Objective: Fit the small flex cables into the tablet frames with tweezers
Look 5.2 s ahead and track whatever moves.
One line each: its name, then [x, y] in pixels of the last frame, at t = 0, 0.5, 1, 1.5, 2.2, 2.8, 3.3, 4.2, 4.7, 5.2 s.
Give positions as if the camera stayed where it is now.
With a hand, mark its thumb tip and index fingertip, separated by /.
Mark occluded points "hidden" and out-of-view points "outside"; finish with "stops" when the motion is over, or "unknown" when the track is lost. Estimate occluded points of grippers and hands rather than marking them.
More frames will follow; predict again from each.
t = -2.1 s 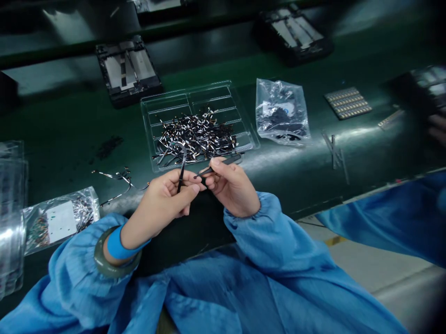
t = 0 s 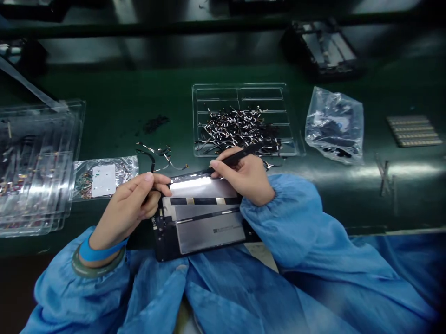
black tweezers: [236, 158] [238, 150] [194, 202] [274, 148] hidden hidden hidden [304, 207] [294, 218] [292, 219]
tablet frame with screen: [206, 215] [204, 213] [204, 213] [204, 213] [204, 213] [209, 210] [211, 210] [213, 182] [147, 156] [153, 153]
black foam pad: hidden hidden hidden hidden hidden hidden hidden [226, 236] [227, 214] [227, 213]
thin black flex cable: [151, 162] [175, 164] [184, 177] [220, 164] [201, 177] [217, 176] [216, 176] [196, 149] hidden hidden
left hand: [159, 174]/[171, 183] [177, 174]/[191, 188] [177, 177]/[179, 173] [121, 179]/[122, 182] [190, 193]/[192, 187] [192, 192]/[206, 181] [191, 193]/[208, 182] [178, 149]/[169, 155] [197, 179]/[185, 206] [209, 176]/[184, 202]
right hand: [208, 162]/[215, 166] [216, 154]/[206, 155] [189, 182]/[189, 190] [243, 142]/[240, 153] [216, 185]/[208, 177] [236, 189]/[224, 183] [234, 186]/[224, 180] [277, 201]/[267, 197] [269, 222]/[256, 213] [268, 221]/[253, 211]

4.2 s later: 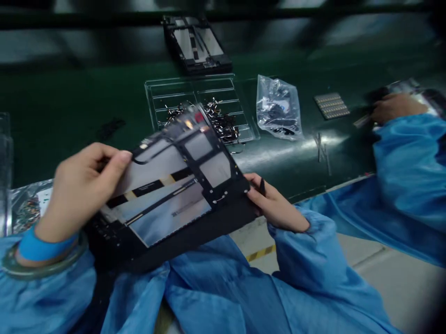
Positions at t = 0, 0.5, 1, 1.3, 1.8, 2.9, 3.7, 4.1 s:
black tweezers: [262, 188] [254, 200] [254, 201] [254, 202] [184, 187] hidden [208, 173] [203, 182]
tablet frame with screen: [167, 186] [94, 170] [95, 168] [92, 169] [100, 165] [175, 219] [161, 219] [161, 219]
black foam pad: [202, 232] [202, 210] [203, 210] [203, 210] [180, 225] stops
thin black flex cable: [155, 153] hidden hidden hidden hidden [159, 169] [175, 194] [172, 195]
left hand: [132, 156]/[128, 164] [165, 183]/[157, 213] [171, 178]/[152, 210] [167, 177]/[154, 207] [176, 189]/[162, 206] [140, 168]/[145, 177] [162, 203]/[173, 197] [161, 203]/[171, 198]
right hand: [240, 188]/[233, 186] [235, 209]/[226, 203] [234, 208]/[223, 201] [235, 208]/[224, 202] [162, 191]/[170, 196] unknown

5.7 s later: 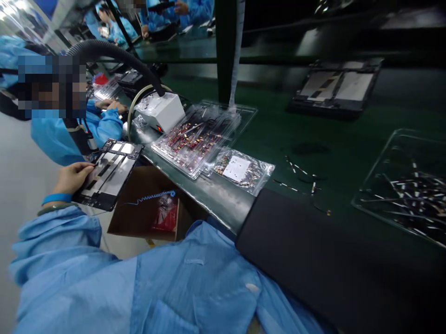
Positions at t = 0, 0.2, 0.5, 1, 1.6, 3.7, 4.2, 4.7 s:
tablet frame with screen: [109, 173] [112, 186] [147, 185] [368, 261] [340, 251] [323, 163] [328, 166] [395, 281]
black foam pad: [341, 274] [341, 274] [341, 274] hidden hidden [354, 285] hidden hidden
thin black flex cable: hidden hidden [140, 158] [408, 247] [362, 231] hidden hidden [387, 208]
left hand: [94, 168]/[93, 170] [101, 176]/[99, 177] [133, 161]/[135, 162] [331, 221]/[347, 233] [333, 220]/[343, 232] [410, 225]/[345, 239] outside/[354, 235] [374, 192]/[376, 191]

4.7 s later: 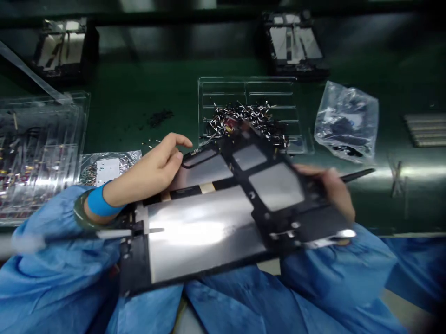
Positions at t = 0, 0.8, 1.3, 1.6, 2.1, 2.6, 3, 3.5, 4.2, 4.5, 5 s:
black tweezers: hidden [267, 175] [235, 181] [236, 181] [245, 175] [237, 175] [229, 178] [225, 181] [245, 175] [239, 184] [225, 164]
tablet frame with screen: [220, 209] [203, 212] [196, 214] [194, 214] [194, 213] [195, 215] [193, 214] [192, 214] [195, 214] [195, 216] [190, 217]
thin black flex cable: [200, 161] [214, 185] [202, 188] [200, 189] [203, 188] [201, 188] [200, 189] [198, 190] [200, 189] [201, 191] [198, 186]
left hand: [186, 155]/[193, 150] [196, 185]/[201, 187] [194, 192]/[198, 195] [191, 191]/[195, 195] [191, 189]/[196, 192] [192, 189]/[194, 192] [192, 188]/[193, 193] [191, 188]/[193, 190] [193, 190]/[193, 193] [193, 190]/[194, 193] [188, 190]/[190, 191]

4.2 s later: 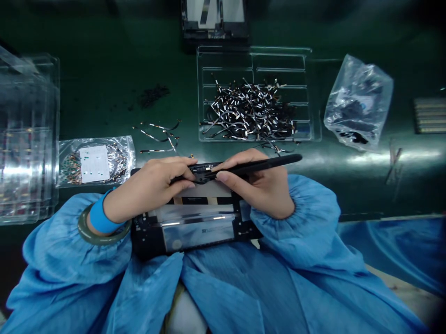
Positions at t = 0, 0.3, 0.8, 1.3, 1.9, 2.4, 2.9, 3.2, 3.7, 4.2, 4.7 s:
black tweezers: [254, 166] [247, 176] [232, 153] [234, 150] [226, 161] [225, 161] [243, 160] [243, 162] [236, 156] [238, 168] [241, 164]
tablet frame with screen: [197, 209] [197, 211] [191, 212] [194, 214] [194, 214] [194, 213] [195, 212] [194, 212] [193, 213] [195, 219] [195, 219]
left hand: [193, 183]/[193, 185] [194, 183]/[194, 185] [187, 182]/[189, 183] [191, 182]/[191, 183] [192, 181]/[192, 184] [191, 181]/[192, 183] [192, 182]/[192, 183] [192, 183]/[192, 183] [193, 180]/[186, 179] [191, 183]/[191, 184] [191, 183]/[191, 184]
right hand: [217, 176]/[220, 171] [212, 180]/[214, 174] [208, 163]/[208, 157] [203, 160]/[208, 154] [200, 168]/[201, 167] [199, 167]/[201, 166] [209, 171]/[215, 167] [210, 173]/[214, 167] [212, 164]/[214, 161] [212, 176]/[213, 174] [209, 172]/[210, 169]

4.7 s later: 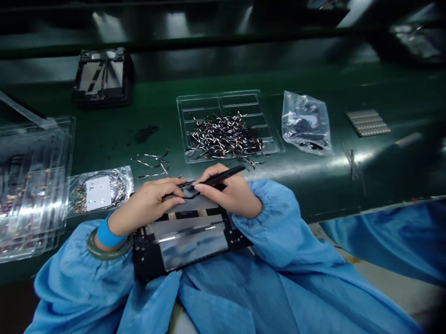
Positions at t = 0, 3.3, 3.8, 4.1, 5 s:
black tweezers: [220, 177] [247, 211] [255, 204] [252, 208] [139, 52]
tablet frame with screen: [190, 230] [140, 158] [168, 197] [186, 222] [65, 65]
black foam pad: hidden [210, 221] [202, 216] [252, 219] hidden
thin black flex cable: [191, 196] hidden hidden [182, 188] hidden
left hand: [183, 199]/[184, 200] [182, 161]/[209, 180] unknown
right hand: [195, 187]/[197, 185] [236, 223]/[223, 201] [239, 210]/[229, 193] [244, 211]/[225, 190] [134, 72]/[141, 75]

